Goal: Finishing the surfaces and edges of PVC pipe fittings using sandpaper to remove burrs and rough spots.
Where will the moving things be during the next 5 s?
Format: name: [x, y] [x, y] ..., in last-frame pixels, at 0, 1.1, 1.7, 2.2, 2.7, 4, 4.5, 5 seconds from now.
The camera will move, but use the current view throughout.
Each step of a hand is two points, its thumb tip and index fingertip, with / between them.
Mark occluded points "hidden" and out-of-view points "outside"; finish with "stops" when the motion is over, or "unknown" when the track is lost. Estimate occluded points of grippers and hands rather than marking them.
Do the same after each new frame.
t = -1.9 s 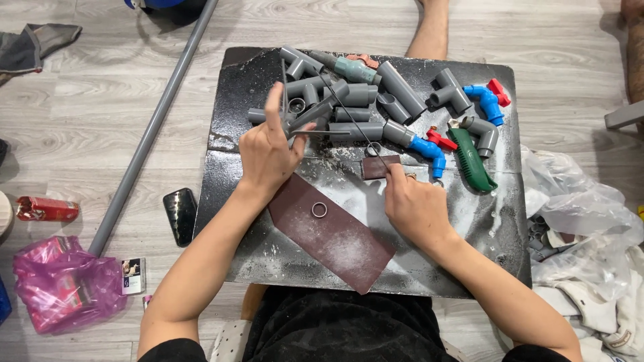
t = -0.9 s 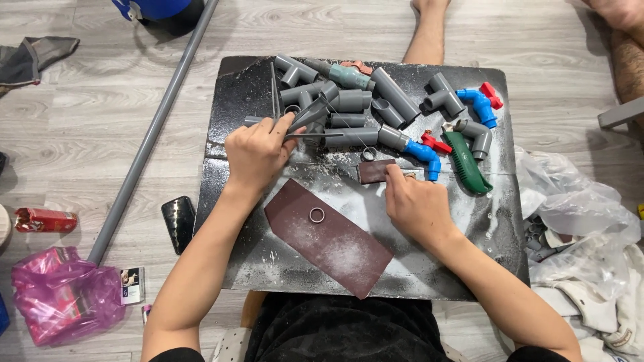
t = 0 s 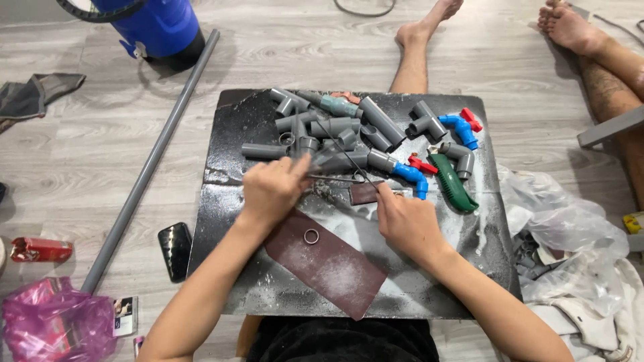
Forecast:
gray PVC piece with splayed prongs: [316, 161] [328, 170] [333, 169] [313, 154] [332, 170] [334, 169] [320, 150] [331, 163]
left hand: [312, 173]/[305, 155] [318, 181]/[314, 163] [323, 184]/[323, 161] [306, 167]/[301, 146] [318, 181]/[319, 161] [325, 184]/[314, 172] [312, 170]/[300, 152] [321, 179]/[313, 162]
right hand: [381, 198]/[384, 195] [385, 195]/[388, 195] [385, 192]/[386, 193] [385, 196]/[386, 191] [385, 193]/[388, 193] [384, 192]/[386, 190] [387, 192]/[389, 193] [393, 190]/[392, 189]

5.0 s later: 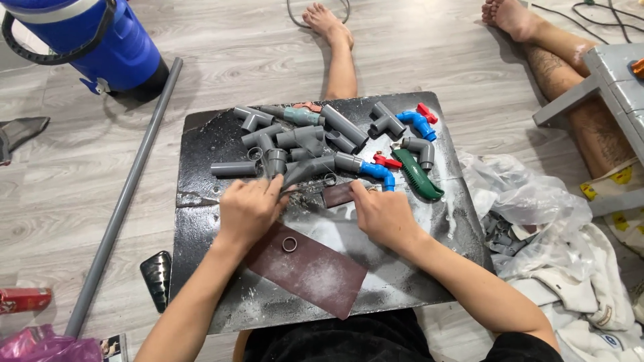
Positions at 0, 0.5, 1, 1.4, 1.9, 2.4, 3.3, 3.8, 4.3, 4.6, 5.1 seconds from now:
gray PVC piece with splayed prongs: [296, 175] [272, 162] [301, 179] [303, 183] [286, 174] [293, 172] [277, 166] [302, 185] [297, 181] [299, 184] [303, 185]
long flat metal file: [319, 156] [316, 156] [317, 156] [316, 156] [315, 156] [314, 158] [314, 162] [314, 162] [312, 165] [312, 164] [305, 150]
left hand: [288, 192]/[278, 177] [272, 182]/[261, 167] [294, 197]/[285, 181] [296, 199]/[289, 183] [285, 190]/[276, 172] [283, 189]/[279, 172] [268, 184]/[264, 168] [291, 196]/[290, 185] [287, 195]/[285, 178] [296, 202]/[286, 191] [297, 204]/[290, 188]

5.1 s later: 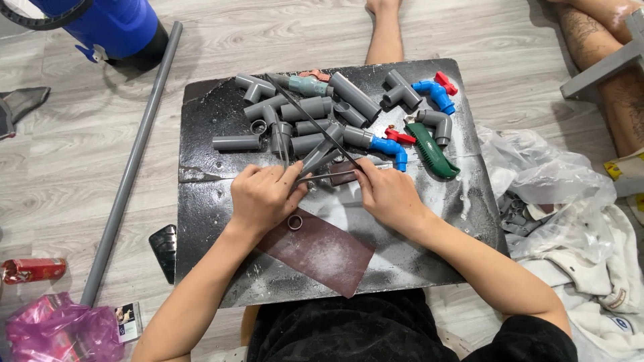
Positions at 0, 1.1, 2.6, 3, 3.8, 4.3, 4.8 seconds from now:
gray PVC piece with splayed prongs: [311, 161] [275, 128] [280, 135] [309, 162] [296, 145] [280, 146] [291, 145]
long flat metal file: [314, 122] [327, 138] [328, 139] [322, 141] [318, 131] [324, 136] [329, 134]
left hand: [305, 181]/[297, 164] [270, 152]/[265, 139] [268, 158]/[269, 134] [294, 172]/[301, 151] [283, 164]/[279, 143] [274, 161]/[273, 139] [286, 161]/[280, 146]
right hand: [357, 171]/[358, 173] [363, 169]/[361, 162] [363, 170]/[363, 168] [358, 172]/[361, 168] [363, 176]/[363, 170] [364, 171]/[364, 166] [371, 169]/[375, 166]

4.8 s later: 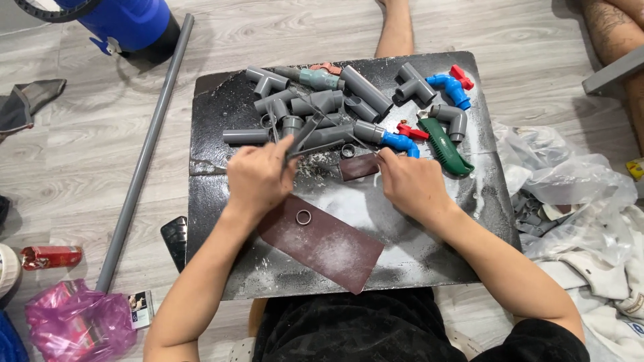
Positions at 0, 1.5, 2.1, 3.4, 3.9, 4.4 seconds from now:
gray PVC piece with splayed prongs: [301, 138] [316, 147] [321, 150] [293, 122] [324, 148] [324, 146]
left hand: [296, 154]/[290, 138] [311, 163]/[306, 145] [311, 165]/[310, 144] [285, 141]/[284, 124] [313, 164]/[316, 144] [311, 163]/[315, 142]

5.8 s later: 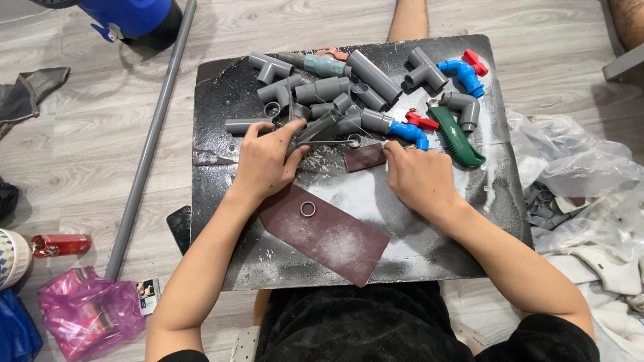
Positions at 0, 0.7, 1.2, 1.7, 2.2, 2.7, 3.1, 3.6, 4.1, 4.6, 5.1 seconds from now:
gray PVC piece with splayed prongs: [314, 126] [317, 122] [317, 122] [304, 112] [315, 121] [292, 106] [286, 104] [308, 121] [289, 106] [282, 103] [320, 129]
left hand: [307, 145]/[305, 120] [305, 141]/[308, 121] [304, 142]/[306, 127] [296, 139]/[295, 129] [308, 144]/[303, 135] [286, 128]/[281, 123] [281, 124]/[277, 121] [298, 139]/[296, 137] [282, 132]/[284, 131] [277, 128]/[280, 125] [307, 146]/[307, 145]
right hand: [391, 151]/[392, 152] [400, 161]/[384, 133] [393, 158]/[376, 129] [389, 154]/[374, 131] [391, 153]/[377, 131] [391, 152]/[379, 128] [393, 152]/[378, 129] [394, 153]/[378, 130] [393, 153]/[379, 131] stops

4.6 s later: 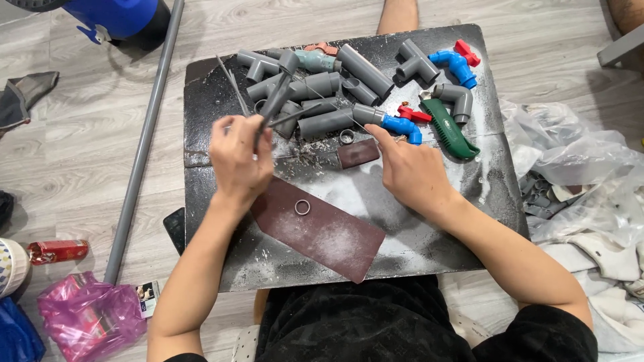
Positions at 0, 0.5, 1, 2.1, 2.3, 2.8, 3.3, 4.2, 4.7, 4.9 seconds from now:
gray PVC piece with splayed prongs: [273, 101] [312, 126] [322, 131] [309, 127] [306, 124] [310, 124] [282, 109] [264, 106] [258, 104] [311, 133]
long flat metal file: [339, 108] [339, 108] [338, 108] [337, 110] [331, 101] [331, 103] [345, 92] [331, 100] stops
left hand: [268, 126]/[272, 123] [299, 143]/[300, 143] [308, 150]/[307, 142] [296, 143]/[295, 140] [294, 140]/[293, 140] [293, 143]/[295, 138] [269, 127]/[273, 119] [243, 121]/[260, 119] [262, 126]/[273, 123] [304, 151]/[304, 143]
right hand: [386, 147]/[371, 128] [383, 148]/[373, 131] [381, 147]/[374, 131] [382, 147]/[373, 136] [383, 147]/[373, 135] [381, 146]/[373, 136] [391, 138]/[391, 131] [383, 137]/[383, 132] stops

